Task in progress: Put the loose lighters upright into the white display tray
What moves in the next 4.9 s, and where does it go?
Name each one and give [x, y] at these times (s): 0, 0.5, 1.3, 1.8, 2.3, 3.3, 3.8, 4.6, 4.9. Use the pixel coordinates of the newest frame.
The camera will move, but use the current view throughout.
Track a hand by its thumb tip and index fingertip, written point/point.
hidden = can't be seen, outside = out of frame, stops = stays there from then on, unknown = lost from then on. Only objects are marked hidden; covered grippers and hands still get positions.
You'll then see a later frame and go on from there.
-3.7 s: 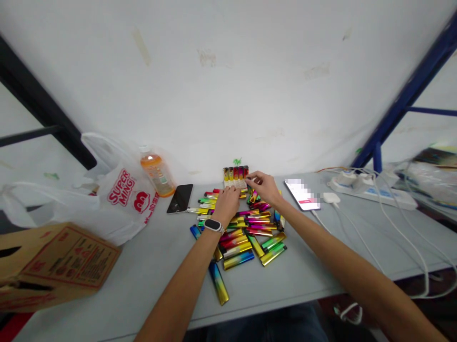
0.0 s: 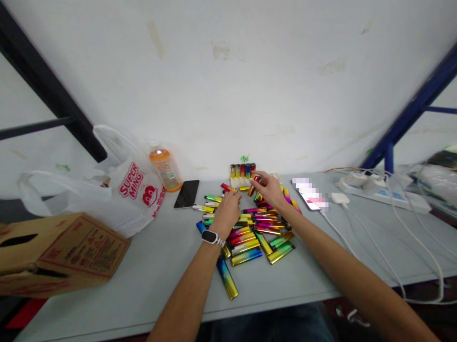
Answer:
red and gold lighter: [253, 186] [244, 173] [247, 170] [246, 171] [247, 170] [255, 170] stops
gold metallic lighter: hidden [237, 198] [237, 200] [237, 200] [238, 199] [247, 185] [258, 194] [264, 193] [264, 194]
left hand: [234, 203]/[243, 199] [235, 203]/[242, 200] [236, 205]/[242, 200] [236, 204]/[243, 201] [236, 204]/[242, 201] [248, 187]/[240, 184] [259, 204]/[253, 205] [251, 194]/[247, 205] [250, 194]/[247, 205]
right hand: [251, 181]/[251, 174] [242, 173]/[240, 171] [241, 164]/[241, 168] [239, 165]/[241, 169] [242, 164]/[243, 162] [254, 189]/[254, 185] [256, 188]/[257, 188] [258, 189]/[262, 200] [259, 188]/[262, 199]

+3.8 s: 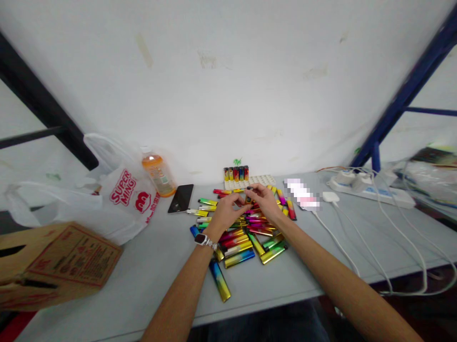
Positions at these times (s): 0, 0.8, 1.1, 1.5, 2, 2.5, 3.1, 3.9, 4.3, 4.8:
gold metallic lighter: [248, 197] [253, 195] [253, 196] [253, 195] [249, 193] [234, 175] [229, 176] stops
red and gold lighter: hidden hidden hidden hidden hidden [229, 195] [227, 194] [236, 187] [247, 194] [254, 194]
left hand: [251, 206]/[244, 208] [242, 197]/[239, 208] [241, 197]/[239, 207] [238, 197]/[239, 197] [229, 204]/[237, 200] [231, 199]/[237, 192] [231, 199]/[234, 192] [233, 188]/[226, 190] [247, 200]/[239, 200] [236, 193]/[236, 201]
right hand: [246, 191]/[248, 190] [248, 191]/[253, 202] [249, 191]/[253, 202] [248, 193]/[250, 191] [245, 191]/[248, 191] [234, 175]/[232, 172] [231, 173]/[229, 173] [246, 182]/[245, 189] [247, 187]/[250, 194] [256, 181]/[251, 198]

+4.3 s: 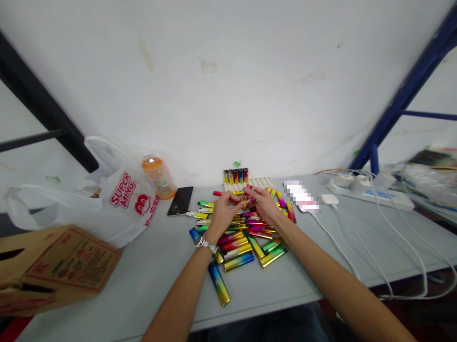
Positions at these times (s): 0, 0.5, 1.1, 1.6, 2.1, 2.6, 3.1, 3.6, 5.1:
red and gold lighter: [247, 197] [255, 196] [256, 196] [256, 198] [247, 196] [229, 179] [225, 178] stops
magenta and gold lighter: hidden hidden hidden hidden [233, 214] [231, 211] [227, 201] [224, 195] [247, 198]
left hand: [247, 202]/[239, 203] [236, 196]/[236, 203] [239, 197]/[238, 205] [237, 200]/[237, 204] [231, 215]/[233, 214] [233, 214]/[232, 211] [231, 201]/[232, 199] [233, 196]/[226, 190] [237, 202]/[237, 205]
right hand: [247, 189]/[250, 196] [256, 183]/[251, 200] [259, 184]/[253, 203] [256, 186]/[253, 201] [243, 192]/[245, 192] [228, 177]/[227, 175] [225, 176]/[224, 176] [231, 173]/[228, 180] [247, 188]/[246, 198]

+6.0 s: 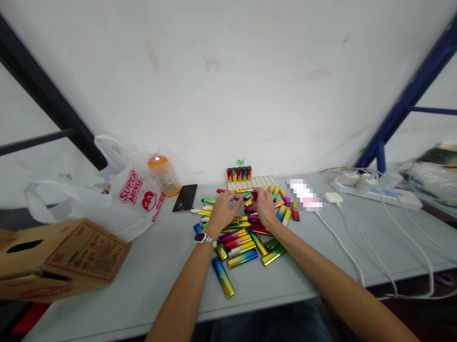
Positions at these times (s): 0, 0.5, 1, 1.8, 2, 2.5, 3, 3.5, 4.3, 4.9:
magenta and gold lighter: [255, 196] [257, 195] [257, 194] [254, 181] [250, 175] stops
red and gold lighter: hidden hidden hidden hidden [237, 197] [238, 195] [241, 185] [247, 195] [257, 194] [257, 195]
left hand: [242, 199]/[241, 203] [242, 199]/[241, 203] [237, 202]/[238, 198] [238, 205]/[243, 199] [234, 205]/[242, 199] [237, 205]/[243, 199] [240, 188]/[241, 183] [252, 201]/[247, 201] [244, 199]/[244, 202] [244, 200]/[245, 203]
right hand: [255, 186]/[254, 199] [259, 181]/[255, 199] [256, 185]/[254, 197] [253, 178]/[254, 174] [251, 175]/[251, 173] [251, 175]/[249, 170] [248, 186]/[247, 194] [246, 190]/[248, 193] [256, 184]/[255, 197] [258, 183]/[254, 198]

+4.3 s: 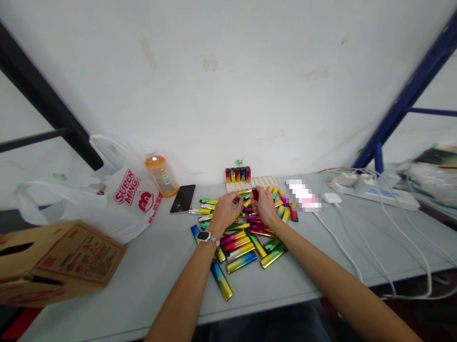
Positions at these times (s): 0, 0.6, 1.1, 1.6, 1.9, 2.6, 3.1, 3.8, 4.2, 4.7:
red and gold lighter: [255, 195] [256, 195] [256, 196] [252, 189] [244, 175] stops
pink and gold lighter: hidden hidden hidden hidden [243, 201] [235, 196] [231, 192] [236, 187] [256, 189] [252, 198]
left hand: [242, 200]/[242, 203] [243, 201]/[243, 204] [245, 204]/[245, 205] [248, 204]/[247, 202] [244, 205]/[245, 200] [242, 194]/[242, 196] [238, 192]/[236, 194] [242, 192]/[237, 194] [239, 199]/[240, 202] [242, 208]/[244, 208]
right hand: [255, 185]/[253, 198] [256, 184]/[253, 199] [257, 184]/[253, 198] [247, 184]/[248, 182] [245, 177]/[243, 174] [243, 174]/[240, 173] [243, 174]/[240, 174] [242, 180]/[242, 188] [250, 184]/[251, 193] [251, 188]/[250, 204]

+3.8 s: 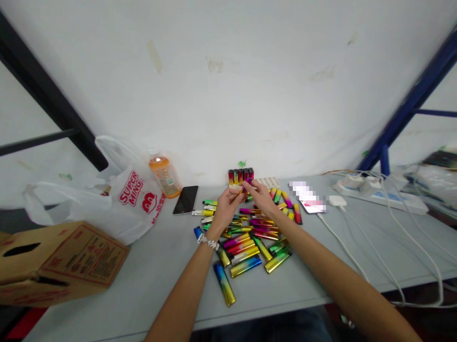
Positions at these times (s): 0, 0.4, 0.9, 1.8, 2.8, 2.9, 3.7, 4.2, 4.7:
pink and gold lighter: [240, 188] [261, 191] [256, 200] [257, 199] [243, 178] stops
pink and gold lighter: hidden hidden hidden hidden [243, 208] [243, 209] [239, 196] [242, 188] [254, 198]
left hand: [246, 194]/[241, 196] [243, 201]/[244, 204] [246, 210]/[248, 209] [243, 212]/[247, 207] [249, 212]/[247, 211] [250, 211]/[246, 210] [246, 199]/[246, 196] [241, 188]/[239, 186] [241, 196]/[243, 192]
right hand: [246, 181]/[246, 190] [255, 186]/[255, 195] [256, 190]/[255, 205] [258, 186]/[253, 201] [243, 177]/[240, 175] [242, 177]/[240, 175] [242, 177]/[240, 173] [252, 182]/[241, 200] [248, 191]/[252, 206]

